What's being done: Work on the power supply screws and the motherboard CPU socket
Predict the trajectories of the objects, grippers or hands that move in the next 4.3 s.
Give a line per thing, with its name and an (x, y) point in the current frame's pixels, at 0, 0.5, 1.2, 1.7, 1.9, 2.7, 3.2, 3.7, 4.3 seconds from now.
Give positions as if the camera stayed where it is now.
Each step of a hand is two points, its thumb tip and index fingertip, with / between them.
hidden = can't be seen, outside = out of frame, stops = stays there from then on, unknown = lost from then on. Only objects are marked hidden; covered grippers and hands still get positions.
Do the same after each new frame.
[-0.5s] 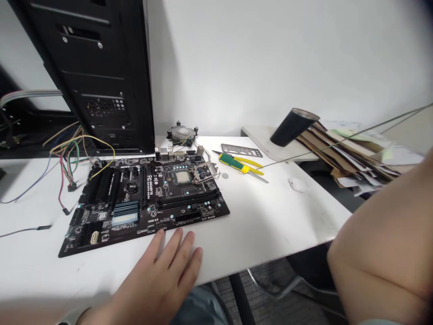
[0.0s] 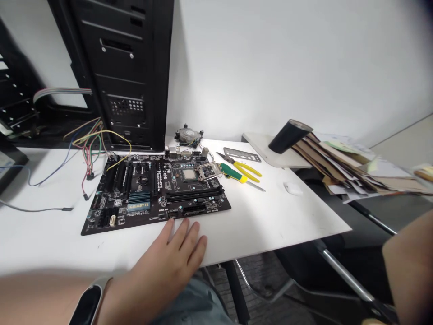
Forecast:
green and yellow jumper wire: hidden hidden (211, 194) (237, 196) (237, 203) (237, 213) (236, 214) (233, 213) (220, 246)
left hand: (195, 260)/(204, 239) (199, 258)/(205, 239) (199, 259)/(204, 239) (194, 239)/(196, 242) (189, 229)/(186, 229) (188, 222)/(182, 230) (187, 219)/(183, 225) (184, 211)/(182, 216) (181, 212)/(180, 216)

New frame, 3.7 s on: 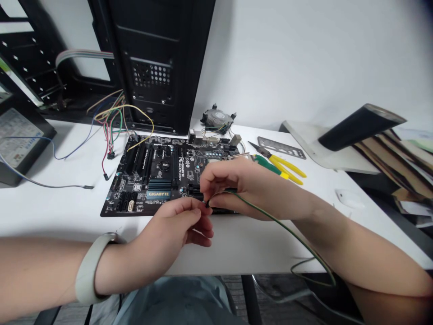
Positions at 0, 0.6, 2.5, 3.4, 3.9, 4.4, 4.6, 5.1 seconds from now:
green and yellow jumper wire: (288, 229) (261, 268) hidden (242, 237) (239, 244) (239, 265) (238, 271) (242, 257)
left hand: (212, 212)/(207, 216) (208, 213)/(205, 216) (217, 277)/(221, 264) (210, 267)/(224, 251) stops
right hand: (216, 199)/(209, 200) (218, 202)/(205, 217) (126, 237)/(114, 227) (189, 201)/(182, 197) (189, 202)/(182, 198) (190, 205)/(185, 204) (192, 204)/(185, 205) (190, 202)/(186, 198)

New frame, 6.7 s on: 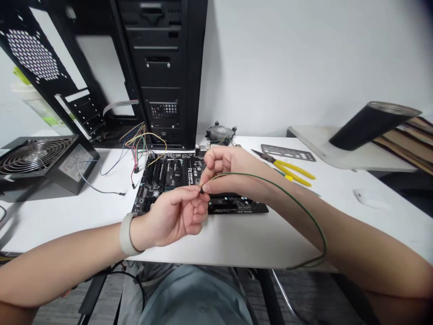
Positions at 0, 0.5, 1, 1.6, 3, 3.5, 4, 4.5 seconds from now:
green and yellow jumper wire: (291, 196) (288, 194) (295, 202) (286, 212) (246, 231) (245, 235) (238, 255) (239, 260)
left hand: (206, 195)/(203, 201) (208, 189)/(201, 200) (209, 191)/(203, 200) (210, 194)/(202, 204) (218, 269)/(221, 252) (219, 270)/(216, 240) (220, 266)/(217, 234) (221, 267)/(217, 233)
right hand: (206, 190)/(211, 169) (203, 189)/(207, 169) (209, 191)/(203, 187) (205, 189)/(207, 196) (197, 199)/(198, 209) (195, 202)/(196, 210) (194, 203)/(198, 212) (194, 206)/(201, 215)

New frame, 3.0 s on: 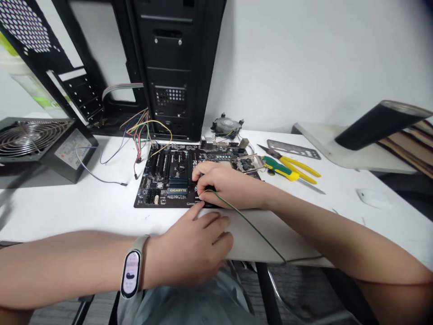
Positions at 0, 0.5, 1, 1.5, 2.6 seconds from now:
green and yellow jumper wire: (254, 226) (254, 230) (245, 249) (247, 254) (234, 236)
left hand: (223, 262)/(225, 246) (224, 263)/(221, 234) (225, 260)/(222, 228) (226, 261)/(222, 227) (208, 242)/(204, 236)
right hand: (203, 193)/(204, 202) (201, 195)/(202, 204) (199, 196)/(203, 206) (200, 199)/(206, 208) (203, 202)/(205, 210)

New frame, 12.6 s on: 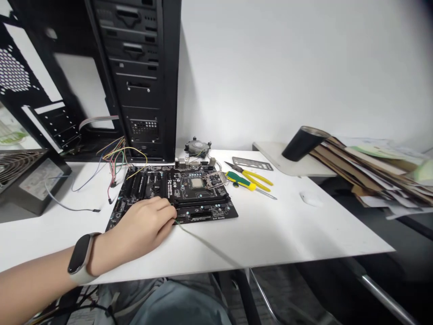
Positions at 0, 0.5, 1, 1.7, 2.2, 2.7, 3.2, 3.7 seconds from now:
green and yellow jumper wire: (210, 245) (178, 241) (178, 241) (178, 241) (178, 241) hidden hidden hidden
left hand: (171, 216)/(170, 224) (197, 320)/outside unknown

